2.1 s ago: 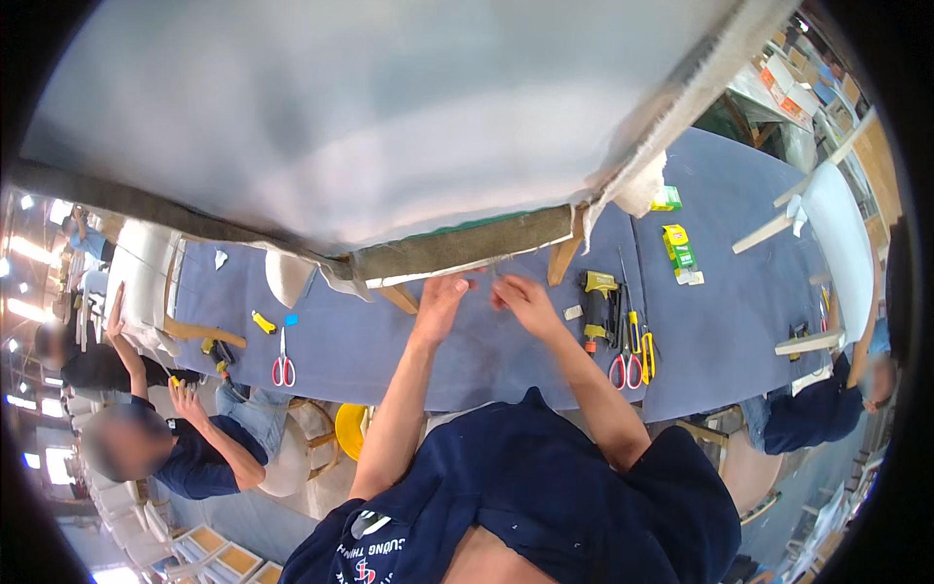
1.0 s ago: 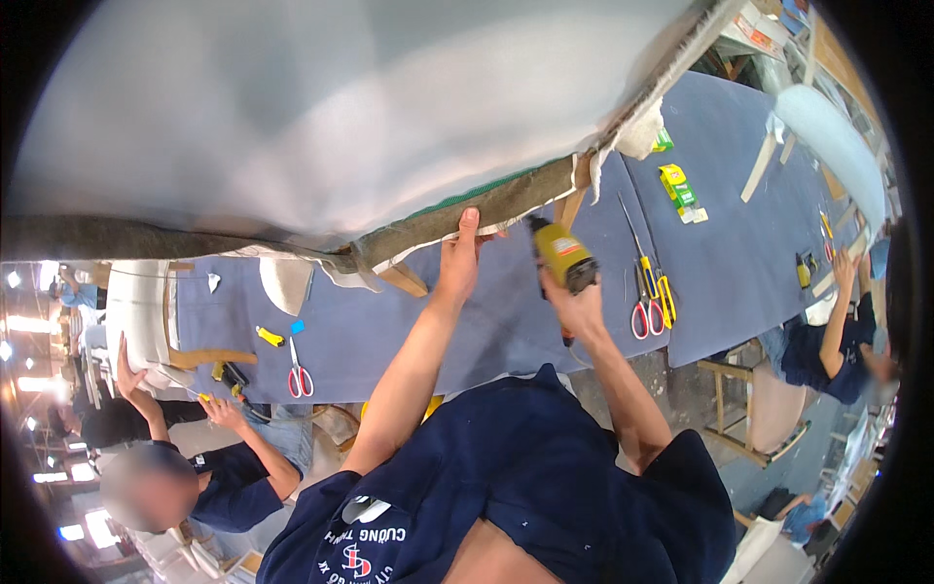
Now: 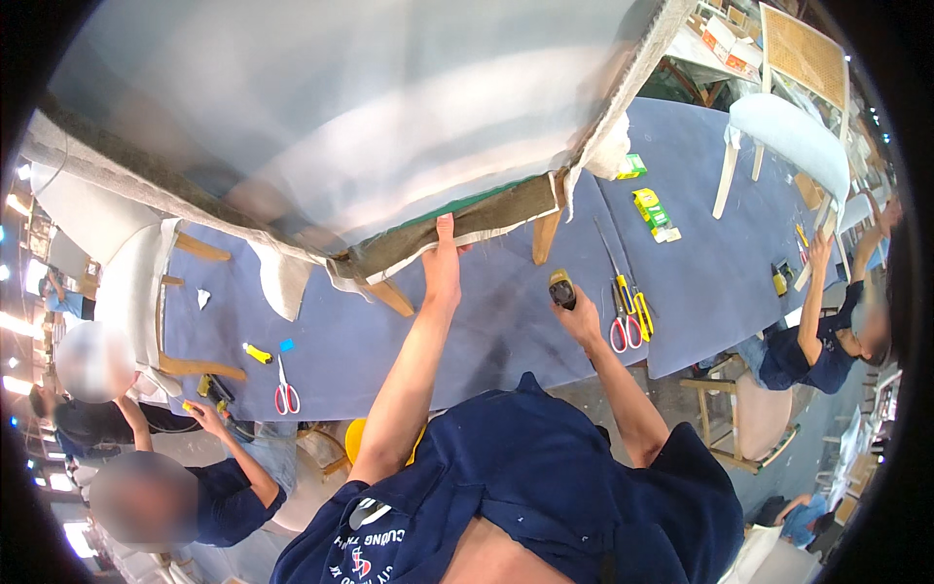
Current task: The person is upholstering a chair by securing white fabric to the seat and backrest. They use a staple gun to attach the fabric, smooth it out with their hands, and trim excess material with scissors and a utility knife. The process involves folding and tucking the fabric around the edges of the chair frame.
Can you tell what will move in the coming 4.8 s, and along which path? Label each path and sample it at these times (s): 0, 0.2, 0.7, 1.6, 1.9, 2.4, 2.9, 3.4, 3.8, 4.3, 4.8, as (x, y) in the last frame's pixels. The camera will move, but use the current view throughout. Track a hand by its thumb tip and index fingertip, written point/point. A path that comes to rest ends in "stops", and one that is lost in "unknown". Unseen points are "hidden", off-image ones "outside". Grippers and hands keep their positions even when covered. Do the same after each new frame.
yellow and black staple gun: (562, 291) (572, 295) (583, 317) stops
white upholstered chair with wooden legs: (401, 153) (401, 153) (401, 153) (385, 102) (426, 117) (471, 138) (464, 144) (405, 125) (418, 102) (422, 102) (423, 109)
white seat cover fabric: (609, 149) (609, 149) (609, 149) (263, 248) (343, 181) (378, 179) (380, 184) (386, 219) (429, 171) stops
left hand: (445, 215)/(452, 215) (443, 221)/(448, 220) (436, 244)/(443, 237) (301, 236)/(258, 213) (586, 251)/(453, 177) (263, 199)/(235, 198) (259, 277)/(287, 272) (404, 352)/(395, 332) (526, 338)/(537, 311) (241, 242)/(242, 252) (227, 279)/(228, 303)
right hand: (554, 305)/(570, 284) (565, 306)/(583, 289) (563, 258)/(557, 252) (590, 102)/(649, 78) (561, 22)/(564, 7) (614, 125)/(619, 84) (548, 194)/(541, 180) (536, 161)/(534, 154) (597, 169)/(585, 172) (681, 188)/(656, 182) (654, 214)/(642, 216)

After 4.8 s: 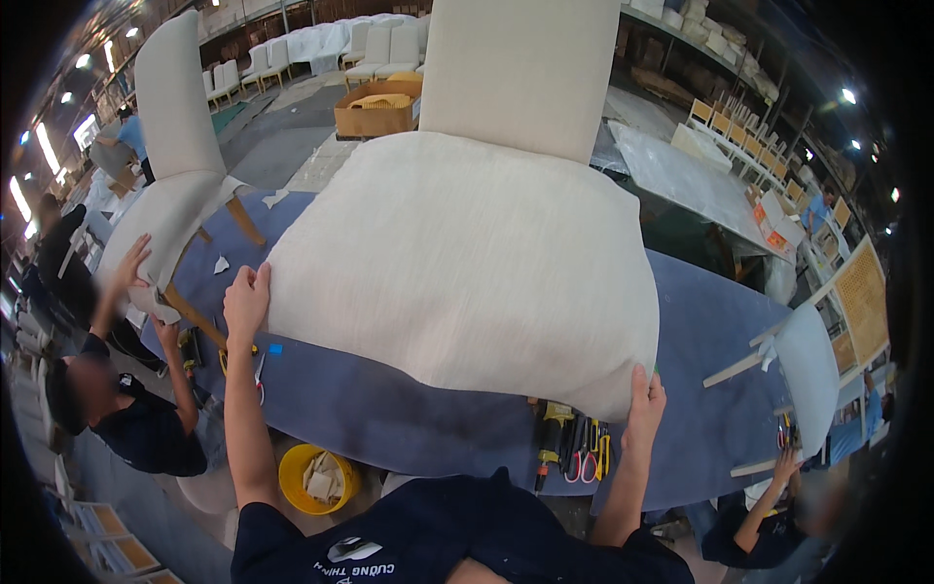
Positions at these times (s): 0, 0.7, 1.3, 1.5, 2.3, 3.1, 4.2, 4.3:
white upholstered chair with wooden legs: (489, 212) (483, 212) (457, 225) stops
white seat cover fabric: (467, 270) (466, 269) (460, 295) (459, 285) (443, 263) (455, 294) (498, 282) (506, 282)
left hand: (265, 266)/(255, 285) (302, 281)/(314, 277) (329, 375)/(329, 359) (339, 410)/(331, 393) (125, 318)/(148, 318) (283, 462)/(299, 486) (444, 168)/(455, 153) (453, 181)/(465, 162)
right hand: (642, 366)/(632, 366) (601, 393)/(607, 375) (565, 374)/(575, 361) (615, 349)/(617, 336) (783, 254)/(771, 245) (691, 369)/(677, 363) (473, 387)/(467, 380) (472, 381)/(466, 377)

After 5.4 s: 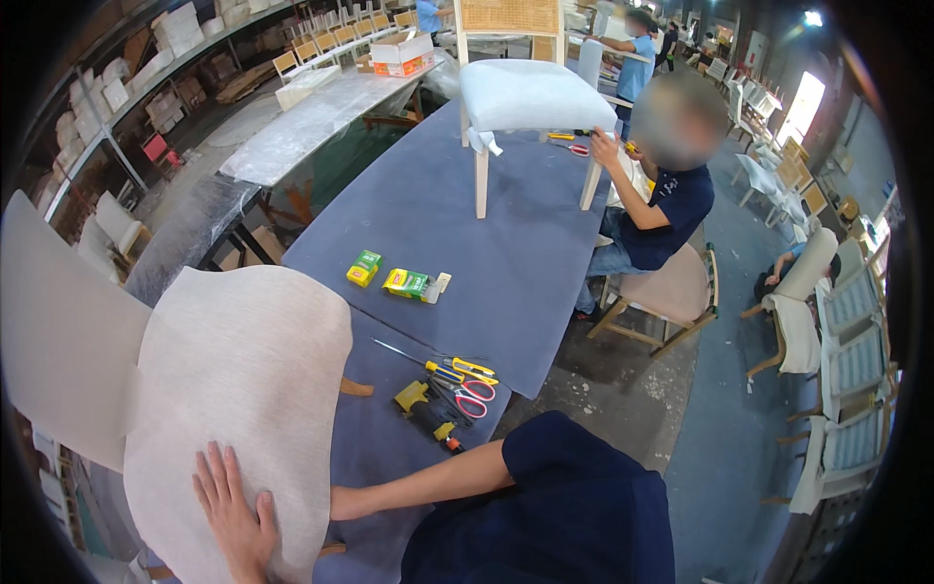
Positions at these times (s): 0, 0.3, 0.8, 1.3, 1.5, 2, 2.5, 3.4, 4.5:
white seat cover fabric: (241, 409) (234, 425) (223, 456) (227, 461) (224, 456) (220, 443) (219, 437) (230, 433) (244, 438)
left hand: (261, 493)/(224, 453) (267, 505)/(225, 463) (277, 488)/(236, 446) (276, 486)/(236, 447) (276, 485)/(233, 446) (277, 492)/(234, 450) (279, 491)/(237, 450) (148, 412)/(142, 402) (213, 467)/(188, 440)
right hand: (295, 512)/(279, 494) (300, 517)/(278, 495) (322, 494)/(309, 482) (338, 496)/(313, 481) (314, 479)/(297, 458) (350, 528)/(316, 510) (316, 502)/(301, 491) (322, 496)/(315, 489) (315, 528)/(300, 516)

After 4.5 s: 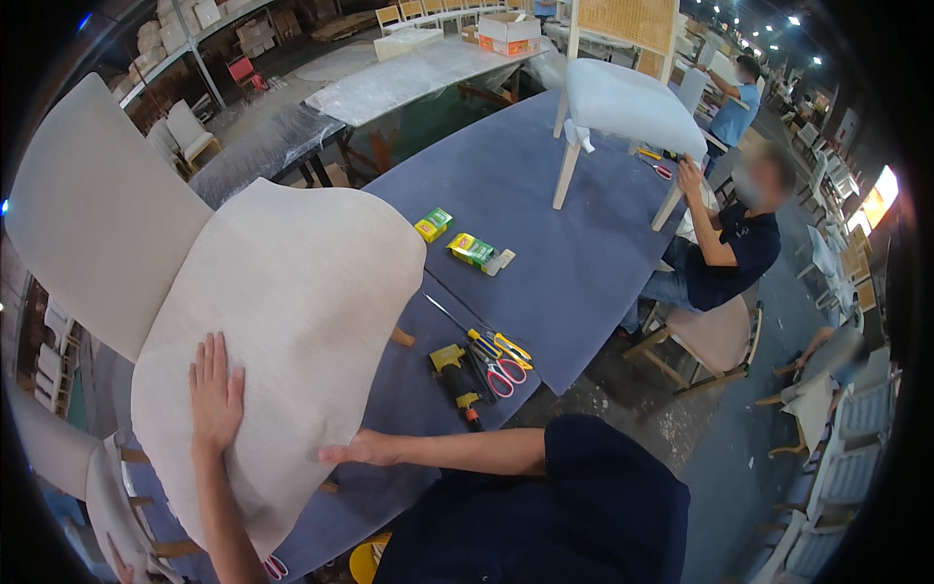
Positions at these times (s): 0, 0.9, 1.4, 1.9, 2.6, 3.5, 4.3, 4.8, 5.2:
white seat cover fabric: (277, 350) (269, 354) (274, 352) (280, 344) (281, 330) (277, 344) (271, 348) (267, 352) (248, 359)
left hand: (235, 371)/(217, 339) (276, 414)/(244, 370) (275, 412)/(245, 367) (276, 409)/(245, 366) (276, 416)/(242, 368) (280, 413)/(247, 365) outside outside (249, 363)/(207, 330)
right hand: (319, 455)/(306, 442) (330, 467)/(315, 458) (327, 482)/(313, 464) (307, 426)/(295, 425) (298, 421)/(293, 424) (296, 417)/(299, 438) (297, 416)/(312, 430) (295, 423)/(304, 432) (313, 417)/(319, 427)

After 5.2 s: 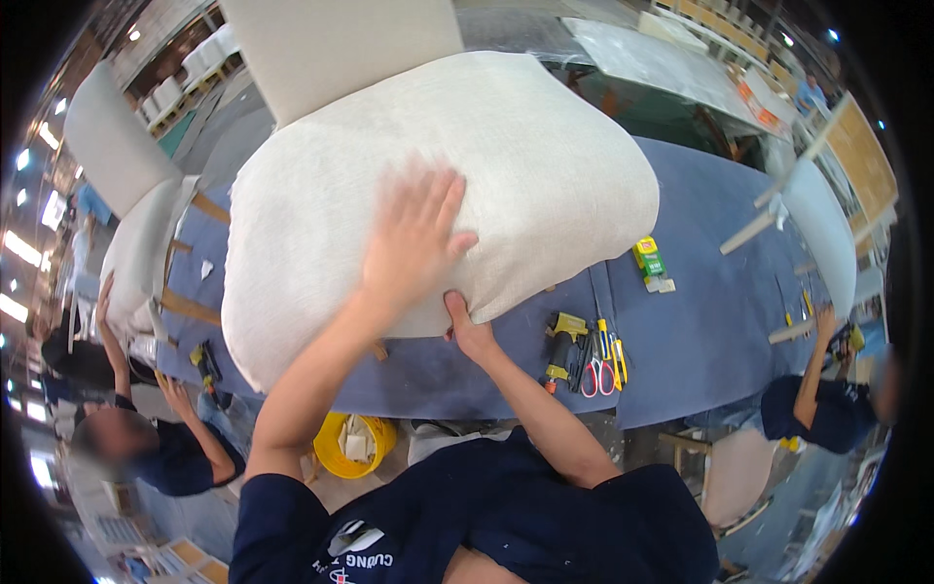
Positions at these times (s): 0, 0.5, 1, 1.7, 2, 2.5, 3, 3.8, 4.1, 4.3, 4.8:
yellow and black staple gun: (565, 345) (565, 345) (568, 341) (518, 371) (479, 334) (479, 333) (476, 335) (528, 351) (644, 360) (658, 361) (657, 362)
white upholstered chair with wooden legs: (409, 153) (409, 153) (409, 153) (409, 153) (409, 153) (409, 153) (409, 153) (409, 153) (409, 153) (409, 153) (359, 153)
white seat cover fabric: (430, 197) (447, 207) (445, 212) (445, 212) (445, 212) (445, 212) (445, 212) (445, 212) (445, 212) (445, 212) (401, 213)
left hand: (467, 208)/(447, 146) (451, 273)/(459, 184) (440, 276)/(458, 193) (444, 280)/(462, 197) (439, 256)/(462, 200) (433, 272)/(463, 200) (438, 254)/(464, 203) (441, 275)/(467, 202) (447, 274)/(469, 203) (454, 275)/(470, 201) (448, 332)/(443, 292)
right hand: (450, 292)/(443, 303) (451, 294)/(446, 299) (547, 346)/(579, 338) (496, 371)/(502, 352) (460, 341)/(467, 324) (460, 343)/(466, 326) (457, 344)/(464, 327) (518, 366)/(534, 344) (629, 369)/(651, 358) (644, 329)/(654, 322) (569, 221)/(573, 215)

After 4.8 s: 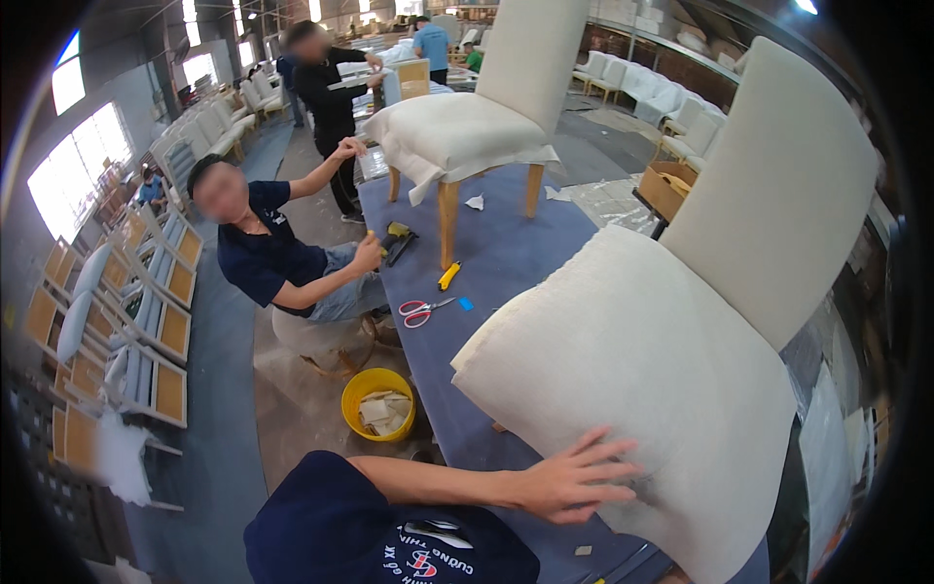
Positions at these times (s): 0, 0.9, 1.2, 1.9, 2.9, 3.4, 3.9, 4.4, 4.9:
yellow and black staple gun: outside outside outside outside outside outside (649, 581) (647, 482) (641, 481)
white upholstered chair with wooden legs: (686, 336) (702, 328) (660, 355) stops
white seat cover fabric: (642, 387) (681, 377) (706, 409) (662, 393) (651, 380) (643, 380) stops
right hand: (681, 507)/(686, 505) (524, 467)/(547, 438) (621, 502)/(627, 461) (684, 474)/(672, 448) (631, 451)/(615, 451) outside (625, 576)/(634, 578) (632, 480)/(646, 469) (625, 480)/(639, 470)

